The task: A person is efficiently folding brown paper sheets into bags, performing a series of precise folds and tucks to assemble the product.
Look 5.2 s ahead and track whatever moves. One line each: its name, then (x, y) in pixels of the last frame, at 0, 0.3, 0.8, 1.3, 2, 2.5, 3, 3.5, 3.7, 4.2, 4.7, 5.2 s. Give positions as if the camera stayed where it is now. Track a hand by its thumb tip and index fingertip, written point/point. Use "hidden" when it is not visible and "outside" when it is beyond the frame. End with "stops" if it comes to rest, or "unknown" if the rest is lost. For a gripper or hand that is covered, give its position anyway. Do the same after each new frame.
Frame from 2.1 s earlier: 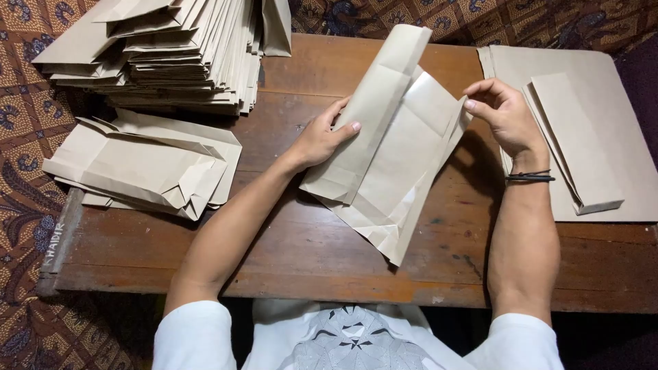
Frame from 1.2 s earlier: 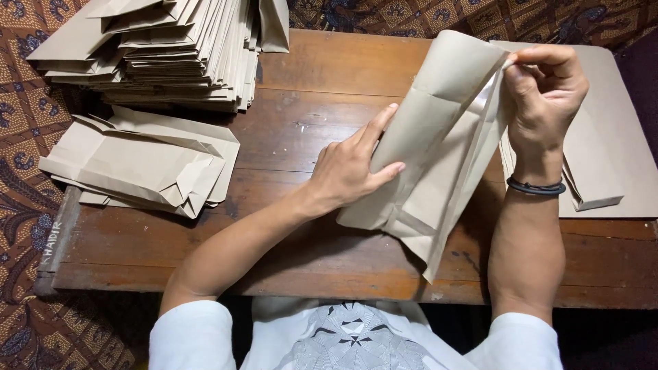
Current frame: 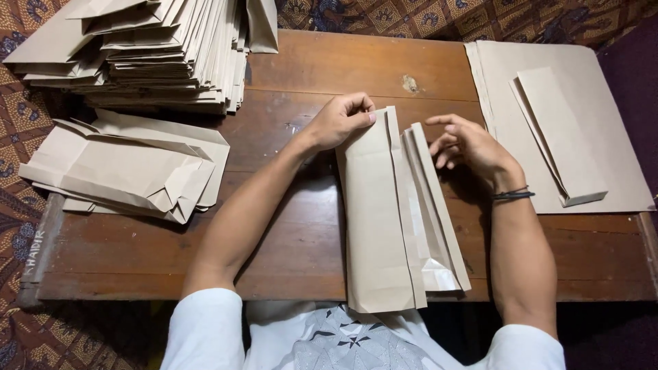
brown paper bag sheet: (393, 214) (375, 213) (353, 220) (360, 215) (363, 206) (363, 213) (363, 211) (423, 67) (413, 93) (413, 117) (397, 129) (394, 140)
left hand: (374, 117)/(374, 118) (371, 116)/(373, 119) (360, 112)/(362, 114) (350, 97)/(350, 105) (379, 101)/(368, 103) (381, 105)/(390, 108) (388, 95)/(391, 72) (300, 80)/(294, 61) (331, 109)/(302, 71) (336, 126)/(328, 75) (314, 151)/(315, 110) (324, 148)/(335, 143)
right hand: (445, 129)/(428, 120) (407, 145)/(388, 128) (386, 153)/(364, 137) (406, 139)/(403, 142) (403, 118)/(411, 110) (394, 105)/(405, 100) (403, 102)/(410, 82) (518, 73)/(532, 59) (484, 117)/(499, 101) (490, 137)/(507, 121) (476, 148)/(486, 133) (478, 148)/(484, 140)

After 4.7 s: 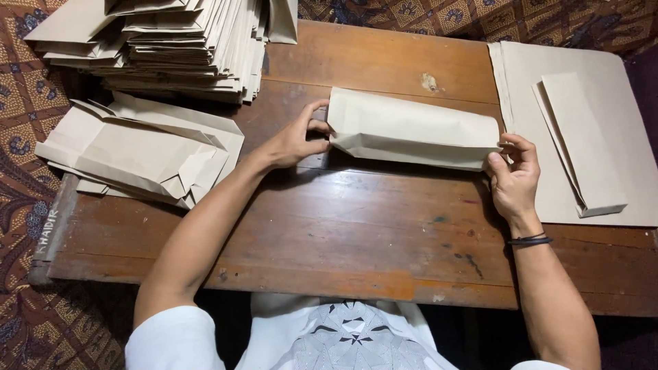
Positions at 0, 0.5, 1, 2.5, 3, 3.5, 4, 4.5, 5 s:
brown paper bag sheet: (413, 129) (410, 140) (412, 141) (409, 130) (398, 128) (394, 122) (396, 125) (400, 130) (400, 132)
left hand: (329, 147)/(331, 106) (340, 145)/(350, 141) (355, 167)/(357, 148) (343, 157)/(347, 141) (340, 160)/(350, 145) (349, 160)/(350, 142) (348, 160)/(349, 138) (347, 160)/(344, 134) (348, 162)/(338, 126)
right hand: (493, 153)/(505, 139) (495, 153)/(502, 145) (500, 152)/(505, 147) (477, 158)/(481, 150) (372, 169)/(372, 155) (364, 161)/(364, 146) (361, 165)/(360, 148) (360, 163)/(359, 148) (361, 160)/(358, 153)

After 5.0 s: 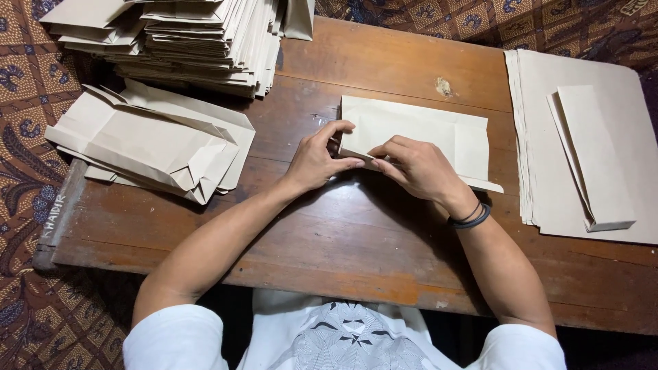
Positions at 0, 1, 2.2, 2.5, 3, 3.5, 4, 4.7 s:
brown paper bag sheet: (415, 136) (417, 137) (404, 130) (405, 130) (406, 129) (407, 139) (403, 143) (406, 145)
left hand: (360, 163)/(353, 125) (360, 161)/(365, 142) (382, 177)/(378, 159) (384, 173)/(383, 155) (389, 171)/(383, 160) (385, 191)/(379, 171) (324, 125)/(333, 110) (340, 137)/(345, 131)
right hand: (374, 162)/(372, 155) (380, 167)/(376, 157) (400, 184)/(405, 168) (403, 179)/(408, 164) (408, 178)/(409, 167) (409, 172)/(410, 167) (406, 175)/(407, 173) (365, 180)/(364, 165)

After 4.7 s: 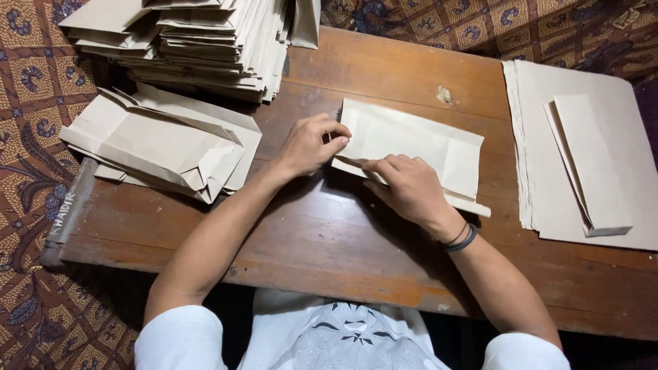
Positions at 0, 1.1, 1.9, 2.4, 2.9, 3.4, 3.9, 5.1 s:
brown paper bag sheet: (409, 149) (417, 147) (418, 149) (410, 144) (397, 132) (392, 122) (371, 126) (369, 132)
left hand: (345, 141)/(351, 134) (353, 151)/(362, 139) (366, 155)/(365, 122) (358, 135)/(360, 129) (331, 117)/(334, 112) (353, 127)/(345, 96) (375, 173)/(370, 175) (382, 176)/(379, 174)
right hand: (370, 182)/(368, 168) (391, 170)/(386, 151) (398, 162)/(391, 154) (399, 167)/(398, 159) (430, 170)/(431, 165) (427, 172)/(431, 164) (387, 196)/(387, 181) (405, 185)/(412, 161)

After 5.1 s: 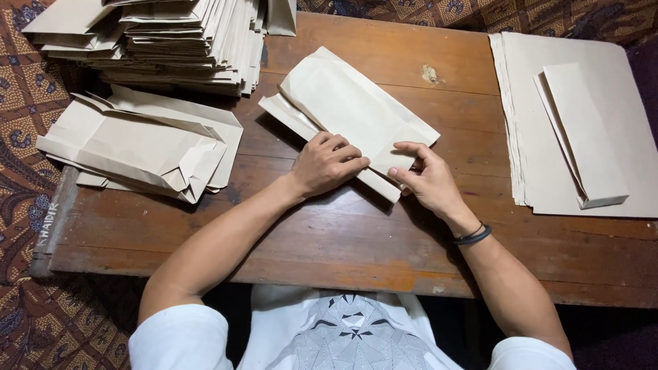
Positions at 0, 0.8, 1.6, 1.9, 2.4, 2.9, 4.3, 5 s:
brown paper bag sheet: (350, 119) (358, 118) (362, 116) (363, 120) (367, 117) (363, 121) (361, 116) (369, 121)
left hand: (366, 163)/(363, 162) (371, 177)/(366, 166) (367, 166)/(367, 151) (366, 162)/(367, 145) (365, 160)/(366, 143) (375, 174)/(363, 154) (330, 151)/(332, 142) (351, 166)/(345, 155)
right hand: (391, 171)/(397, 146) (390, 177)/(389, 156) (405, 173)/(406, 152) (410, 169)/(410, 153) (414, 166)/(412, 153) (412, 169)/(409, 158) (432, 161)/(426, 154) (438, 170)/(437, 157)

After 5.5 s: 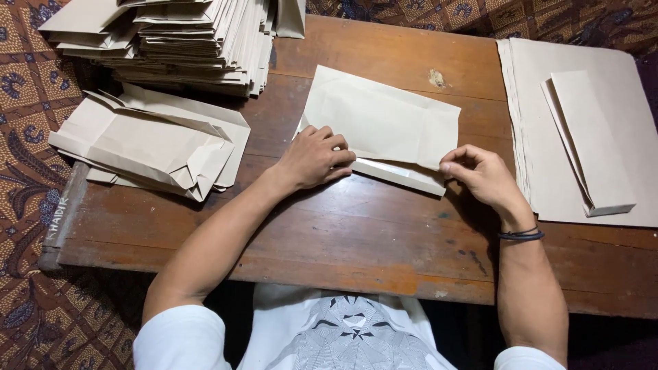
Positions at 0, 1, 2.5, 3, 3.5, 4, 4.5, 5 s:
brown paper bag sheet: (378, 127) (375, 147) (408, 175) (413, 171) (404, 172) (404, 172) (407, 175) (415, 177)
left hand: (353, 170)/(345, 160) (309, 112)/(313, 89) (333, 131)/(342, 124) (336, 123)/(343, 94) (333, 135)/(345, 125) (341, 149)/(346, 127) (342, 150)/(343, 126) (340, 150)/(341, 139)
right hand: (442, 168)/(441, 162) (334, 94)/(332, 83) (368, 103)/(357, 98) (375, 102)/(366, 94) (374, 109)/(374, 93) (373, 114)/(373, 95) (377, 124)/(376, 101) (372, 126)/(369, 106)

